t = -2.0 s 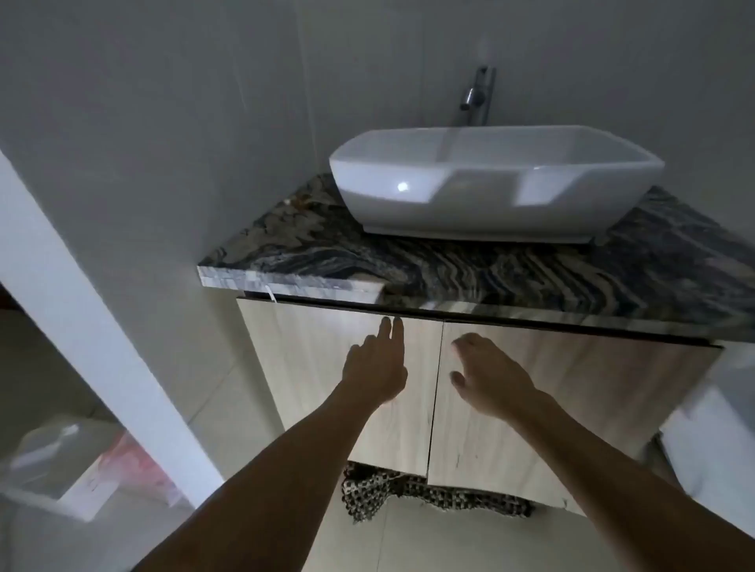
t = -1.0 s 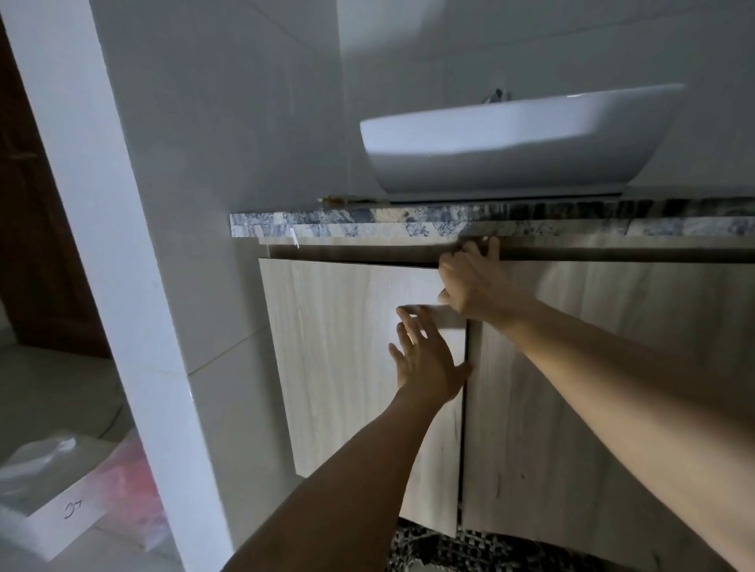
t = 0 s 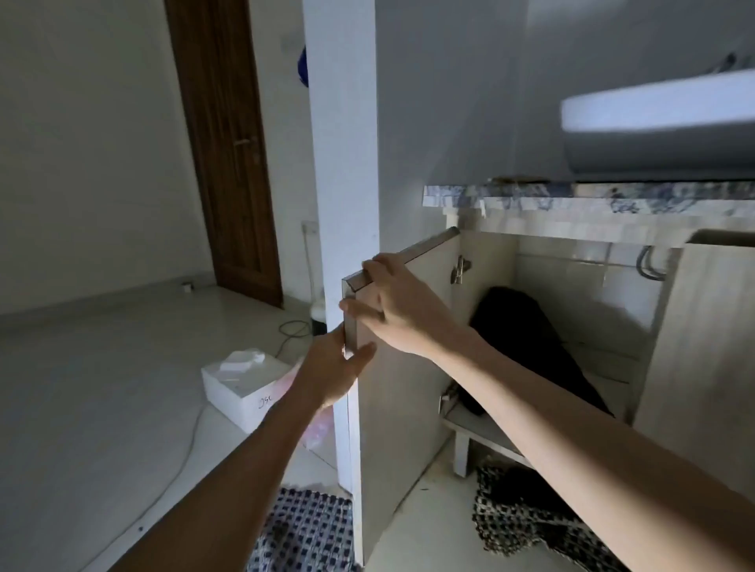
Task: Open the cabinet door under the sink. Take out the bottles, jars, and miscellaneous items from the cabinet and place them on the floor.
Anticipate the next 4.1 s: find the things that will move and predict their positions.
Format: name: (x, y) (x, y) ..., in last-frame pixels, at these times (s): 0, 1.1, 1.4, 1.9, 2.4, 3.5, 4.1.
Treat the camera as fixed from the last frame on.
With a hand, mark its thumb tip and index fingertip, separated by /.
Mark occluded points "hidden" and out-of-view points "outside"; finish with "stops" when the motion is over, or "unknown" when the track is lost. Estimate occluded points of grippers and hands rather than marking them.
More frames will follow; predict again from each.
light wood cabinet door: (407, 389) (422, 322) stops
light wood cabinet door: (702, 377) (702, 377) outside outside outside outside outside
left hand: (374, 343)/(368, 344) (668, 359)/(632, 329) (712, 326)/(675, 302) (693, 333)/(676, 319) outside unknown
right hand: (343, 300)/(364, 278) outside outside outside outside unknown

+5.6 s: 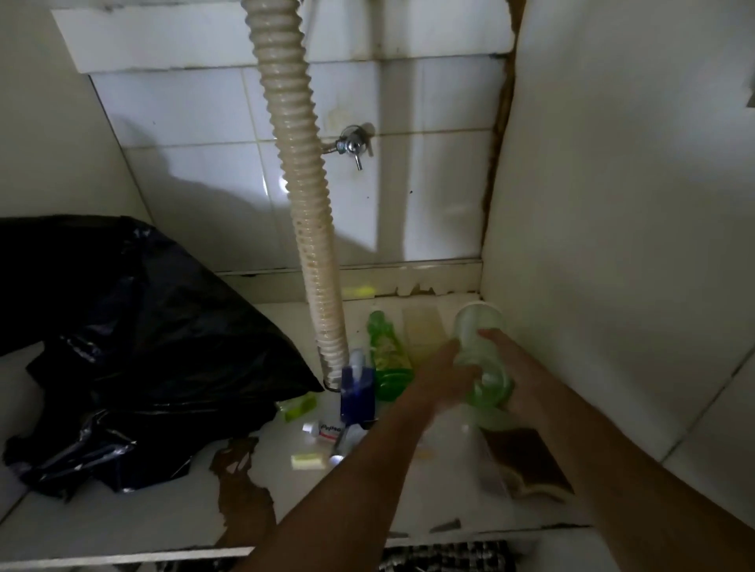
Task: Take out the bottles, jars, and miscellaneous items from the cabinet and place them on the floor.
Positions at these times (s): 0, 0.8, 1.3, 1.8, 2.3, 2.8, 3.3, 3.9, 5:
large round pump bottle of green soap: (484, 354) outside outside outside outside outside stops
green dish soap bottle with white cap: (387, 354) (387, 354) (387, 354) (387, 354) (387, 354) (387, 354) (387, 354) (386, 344) (405, 338)
square pale yellow pump bottle: (423, 330) (423, 330) (423, 330) (423, 330) (423, 330) (423, 330) (423, 330) (429, 343) (480, 344)
left hand: (472, 370)/(466, 352) outside outside outside outside outside (399, 386)/(385, 380) (407, 358)/(396, 356) (417, 324)/(396, 334)
right hand: (468, 325)/(469, 350) outside outside outside outside outside (447, 374)/(453, 378) (413, 336)/(436, 328) (485, 339)/(488, 351)

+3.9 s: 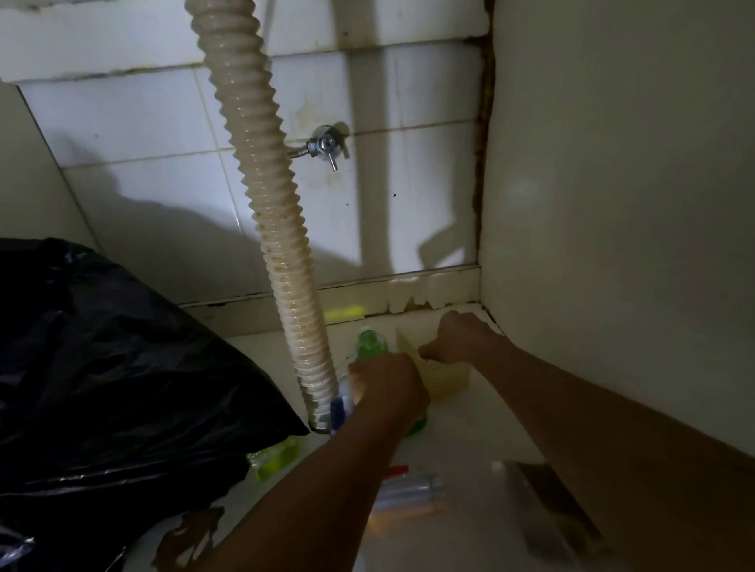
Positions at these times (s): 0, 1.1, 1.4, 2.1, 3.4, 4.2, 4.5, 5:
green dish soap bottle with white cap: (383, 366) (407, 352) (364, 400) hidden outside outside outside hidden
square pale yellow pump bottle: (434, 360) (498, 351) (464, 365) outside outside outside outside outside
left hand: (411, 379)/(397, 378) (420, 331)/(395, 347) (365, 407)/(387, 407) unknown
right hand: (415, 352)/(441, 340) (509, 341)/(511, 359) (501, 407)/(465, 387) outside outside outside outside (396, 567)/(412, 564)

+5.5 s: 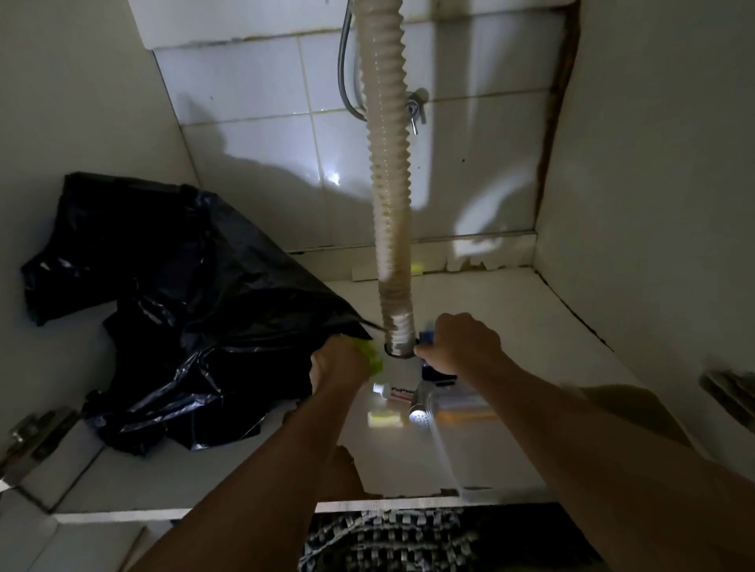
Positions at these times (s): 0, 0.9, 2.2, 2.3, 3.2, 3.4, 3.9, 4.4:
small yellow-green pump bottle: (367, 356) (347, 356) outside outside outside outside stops
small dark blue pump bottle: (435, 357) (447, 332) outside outside outside outside stops
clear plastic container: (484, 446) (484, 446) (484, 446) (484, 446) (484, 446) (484, 446) (484, 446) (500, 448)
brown and pink sponge: (631, 410) (631, 410) (631, 410) (631, 410) (631, 410) (631, 410) (604, 418) (596, 413)
left hand: (353, 354)/(341, 347) (364, 345)/(347, 339) outside outside outside outside (477, 488)/(469, 426) (468, 475)/(472, 444)
right hand: (417, 343)/(437, 338) (432, 315)/(459, 328) outside outside outside outside (638, 422)/(644, 431) (662, 435)/(650, 418)

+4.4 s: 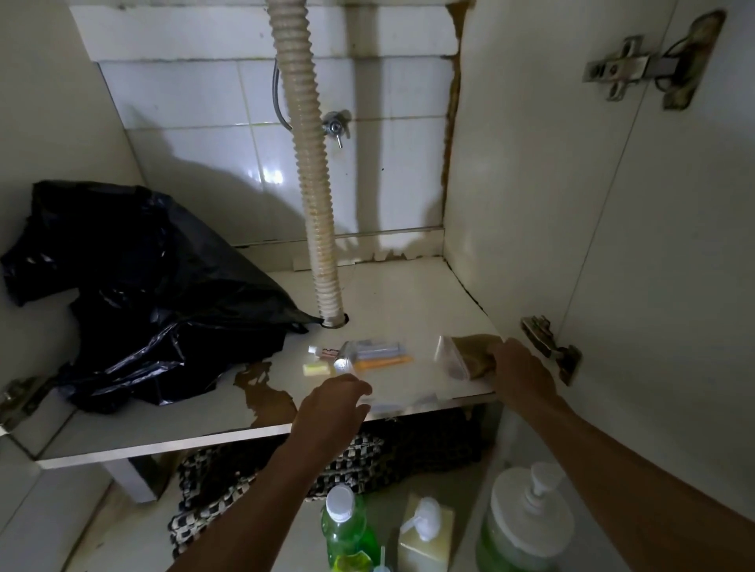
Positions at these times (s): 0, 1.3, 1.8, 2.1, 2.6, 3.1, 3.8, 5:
clear plastic container: (395, 377) (379, 330) outside outside outside outside hidden hidden
brown and pink sponge: (470, 356) (519, 396) outside outside outside outside outside outside
left hand: (369, 392)/(374, 374) (365, 313)/(362, 306) (422, 554)/(419, 564) outside outside outside (310, 407)/(311, 410) (310, 370)/(320, 359)
right hand: (495, 359)/(493, 351) (535, 407)/(542, 415) outside outside outside outside (428, 462)/(436, 476) (375, 362)/(372, 345)

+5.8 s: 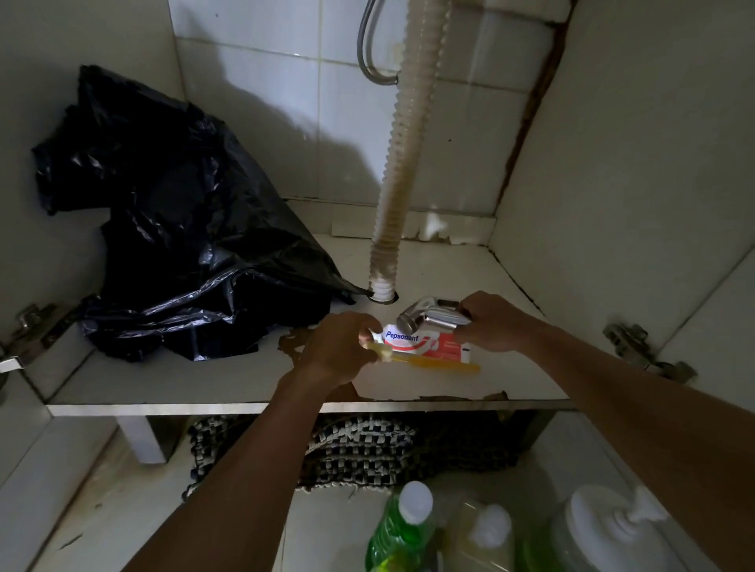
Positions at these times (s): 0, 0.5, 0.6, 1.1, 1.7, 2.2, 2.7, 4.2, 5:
orange toothbrush: (425, 360) (402, 372) (401, 423) outside outside outside outside hidden hidden
red and white toothpaste tube: (425, 343) (526, 362) (518, 410) outside outside outside outside hidden hidden
chrome bidet sprayer head: (436, 315) (582, 334) (586, 384) outside outside outside outside hidden hidden
black plastic bag: (189, 230) (189, 230) (189, 230) (189, 230) (189, 230) (189, 230) (189, 230) (189, 229) (203, 313)
left hand: (377, 356)/(379, 331) (426, 304)/(423, 267) (427, 321)/(422, 281) outside outside outside outside (161, 267)/(135, 286) (86, 299)/(31, 227)
right hand: (448, 335)/(455, 319) (578, 386)/(583, 385) (575, 441)/(573, 439) outside outside outside outside (260, 270)/(248, 262) (193, 375)/(183, 352)

